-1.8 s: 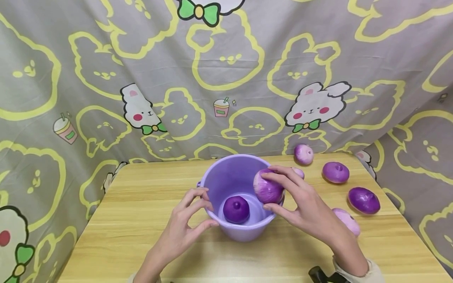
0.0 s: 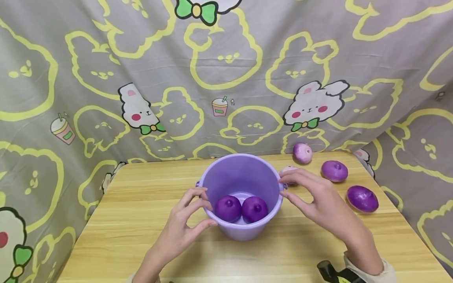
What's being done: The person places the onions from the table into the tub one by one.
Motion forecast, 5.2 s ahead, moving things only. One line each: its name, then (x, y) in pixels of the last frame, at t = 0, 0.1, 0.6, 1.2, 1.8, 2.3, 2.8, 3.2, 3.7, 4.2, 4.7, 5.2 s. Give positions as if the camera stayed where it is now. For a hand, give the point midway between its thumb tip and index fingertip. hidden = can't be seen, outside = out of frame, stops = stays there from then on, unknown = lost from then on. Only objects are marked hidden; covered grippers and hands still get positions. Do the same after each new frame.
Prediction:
right hand: (281, 191) (284, 189) (293, 184) (310, 178) (321, 174) (328, 172) (336, 170) (347, 168) (360, 165) (367, 168) (367, 174) (364, 180)

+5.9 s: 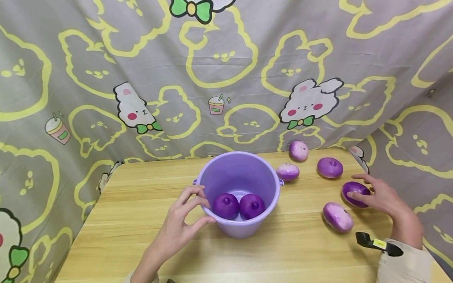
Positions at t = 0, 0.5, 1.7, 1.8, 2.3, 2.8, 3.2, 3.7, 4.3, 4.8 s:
dark purple onion: (355, 194) (355, 193) (356, 190) (356, 189) (359, 184) (361, 182) (362, 179) (361, 177) (362, 176) (359, 173)
right hand: (353, 186) (350, 190) (351, 187) (351, 186) (353, 182) (355, 180) (356, 176) (354, 173) (355, 171) (351, 170)

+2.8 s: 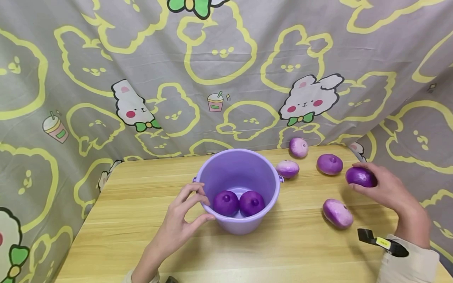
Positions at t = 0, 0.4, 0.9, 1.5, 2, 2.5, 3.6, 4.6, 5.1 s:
dark purple onion: (361, 178) (362, 176) (361, 174) (361, 172) (357, 170) (353, 169) (341, 164) (330, 157) (319, 159)
right hand: (355, 176) (356, 173) (354, 170) (355, 168) (351, 167) (347, 167) (334, 165) (325, 162) (315, 165)

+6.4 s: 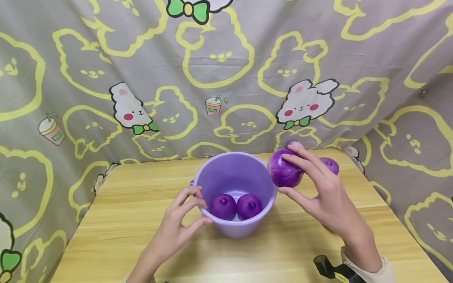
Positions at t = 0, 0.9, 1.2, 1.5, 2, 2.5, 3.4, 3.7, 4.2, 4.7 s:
dark purple onion: (286, 168) (270, 177) (263, 180) (233, 214) stops
right hand: (284, 174) (269, 182) (263, 186) (262, 187) (273, 188) (290, 191) (308, 198) (313, 203) (318, 209) (322, 212)

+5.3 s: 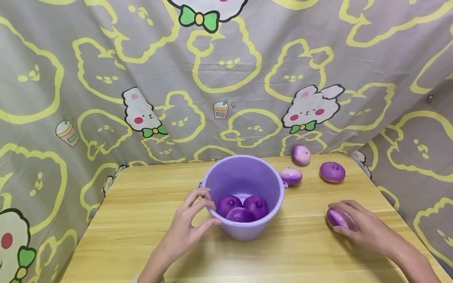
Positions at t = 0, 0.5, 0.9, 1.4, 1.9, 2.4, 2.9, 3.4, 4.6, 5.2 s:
purple and white onion: (339, 220) (339, 220) (338, 220) (338, 220) (338, 215) (335, 209) (333, 201) (328, 190) (322, 172) (320, 165)
right hand: (334, 219) (332, 219) (332, 219) (331, 219) (331, 215) (326, 209) (323, 202) (319, 192) (315, 174) (314, 167)

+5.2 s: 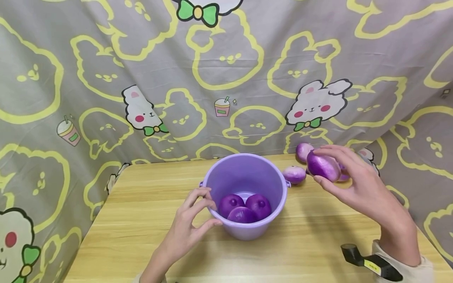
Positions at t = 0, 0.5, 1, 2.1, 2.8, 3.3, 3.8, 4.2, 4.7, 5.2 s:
purple and white onion: (323, 167) (324, 166) (325, 166) (315, 167) (302, 168) (294, 170) (288, 171) (285, 172) (282, 173) (279, 174)
right hand: (318, 168) (320, 168) (320, 168) (311, 172) (298, 174) (291, 174) (284, 177) (279, 178) (278, 180) (276, 182)

